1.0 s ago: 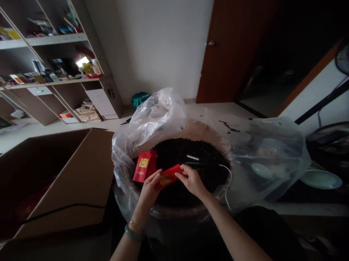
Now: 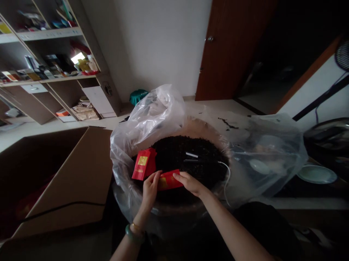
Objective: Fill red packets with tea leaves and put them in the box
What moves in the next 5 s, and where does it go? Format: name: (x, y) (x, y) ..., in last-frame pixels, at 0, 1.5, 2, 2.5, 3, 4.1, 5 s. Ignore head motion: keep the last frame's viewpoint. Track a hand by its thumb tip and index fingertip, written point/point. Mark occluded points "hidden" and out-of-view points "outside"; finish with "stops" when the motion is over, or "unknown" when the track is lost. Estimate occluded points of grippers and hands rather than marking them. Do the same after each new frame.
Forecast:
red packet with gold label: (168, 181) (166, 165) (168, 166) stops
left hand: (160, 173)/(161, 171) (171, 168)/(164, 158) (173, 169)/(166, 159) (173, 170)/(167, 160) stops
right hand: (172, 173)/(166, 178) (184, 169)/(177, 167) (175, 158)/(172, 156) (173, 156)/(171, 154) (173, 156)/(169, 153) (169, 161)/(166, 158) (169, 163)/(165, 153)

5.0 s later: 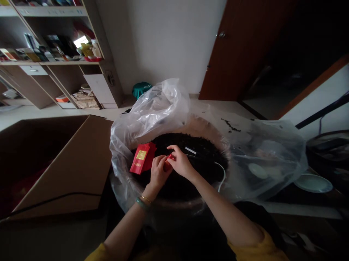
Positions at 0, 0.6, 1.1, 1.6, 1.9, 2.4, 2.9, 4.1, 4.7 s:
right hand: (169, 159)/(166, 148) (180, 170)/(176, 159) (178, 167)/(174, 163) (174, 155)/(172, 151) (173, 158)/(168, 151) (175, 161)/(168, 158) (174, 157)/(167, 148) (179, 153)/(174, 139) (171, 159)/(173, 162)

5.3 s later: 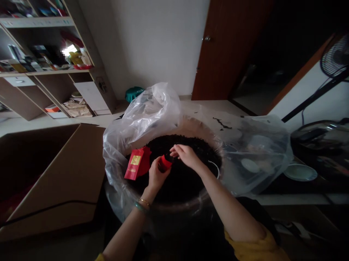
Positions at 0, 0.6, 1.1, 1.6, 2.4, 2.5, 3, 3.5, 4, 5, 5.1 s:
left hand: (168, 167)/(162, 158) (166, 166)/(159, 158) (167, 166)/(160, 157) (166, 165)/(158, 157) (165, 162)/(164, 161) (166, 159)/(166, 159) (170, 160)/(169, 155) (172, 165)/(169, 162) (175, 167)/(171, 163) (173, 164)/(171, 160) (173, 164)/(171, 160)
right hand: (174, 149)/(170, 154) (173, 168)/(168, 164) (173, 157)/(169, 154) (176, 162)/(172, 159) (170, 157)/(172, 158) (172, 157)/(172, 158) (170, 153)/(171, 155) (167, 164)/(167, 161) (171, 162)/(173, 163) (186, 158)/(185, 150) (186, 154)/(185, 145)

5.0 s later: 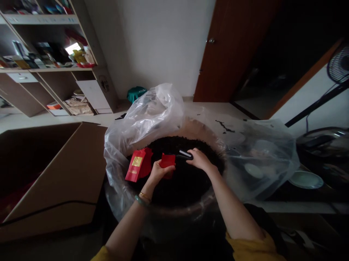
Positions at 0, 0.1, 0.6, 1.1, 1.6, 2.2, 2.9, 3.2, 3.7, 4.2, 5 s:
red packet with gold label: (168, 165) (168, 165) (170, 169) (171, 168) (170, 169) (170, 172) (167, 174) (166, 186) stops
red packet with gold label: (135, 165) (135, 165) (135, 165) (135, 165) (135, 165) (135, 165) (135, 165) (135, 164) (138, 163) (173, 154) (173, 161)
black handheld heat sealer with white cord: (190, 157) (192, 152) (179, 159) (180, 161) (179, 158) (179, 159) (189, 154) stops
left hand: (176, 167)/(173, 162) (176, 167)/(173, 162) (178, 170)/(174, 166) (178, 170)/(175, 165) (178, 169)/(174, 165) (173, 162)/(171, 161) (164, 157)/(167, 158) (150, 156)/(145, 148) (139, 152)/(142, 151) (167, 156)/(169, 150) (170, 161)/(171, 156)
right hand: (188, 160)/(187, 152) (189, 156)/(188, 147) (176, 162)/(173, 157) (177, 166)/(174, 157) (176, 162)/(173, 156) (176, 162)/(173, 157) (170, 160)/(172, 163) (170, 165)/(171, 161) (171, 157)/(170, 158) (177, 154)/(178, 138) (176, 153)/(177, 154)

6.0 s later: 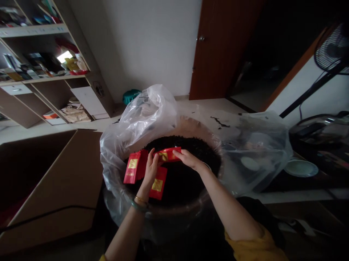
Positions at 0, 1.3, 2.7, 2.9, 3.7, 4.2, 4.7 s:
red packet with gold label: (168, 154) (164, 159) (160, 157) (160, 157) (165, 159) (163, 159) (159, 158)
left hand: (158, 155)/(155, 149) (167, 162)/(162, 153) (164, 160)/(157, 152) (164, 160)/(157, 152) (168, 162)/(163, 153) (167, 162)/(161, 153) (166, 159)/(156, 152)
right hand: (172, 151)/(167, 155) (176, 148)/(175, 156) (167, 176)/(165, 164) (172, 171)/(166, 165) (173, 157)/(166, 150) (167, 154)/(163, 143) (180, 170)/(176, 157)

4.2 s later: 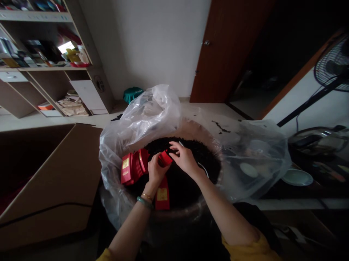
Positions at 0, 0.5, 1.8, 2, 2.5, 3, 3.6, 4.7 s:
red packet with gold label: (165, 159) (160, 159) (162, 160) (161, 160) (169, 155) (170, 165) (167, 168) (165, 170)
black handheld heat sealer with white cord: (187, 152) (187, 152) (187, 152) (187, 152) (187, 152) (187, 152) (187, 152) (173, 156)
left hand: (168, 163)/(162, 153) (167, 160)/(157, 153) (169, 161)/(159, 154) (168, 161)/(158, 153) (170, 162)/(166, 156) (170, 161)/(169, 156) (173, 164)/(171, 159) (173, 164)/(170, 161)
right hand: (170, 155)/(166, 144) (181, 172)/(177, 158) (177, 154)/(173, 150) (173, 159)/(171, 152) (175, 148)/(173, 150) (169, 157)/(170, 157) (172, 152)/(170, 154) (178, 161)/(174, 158)

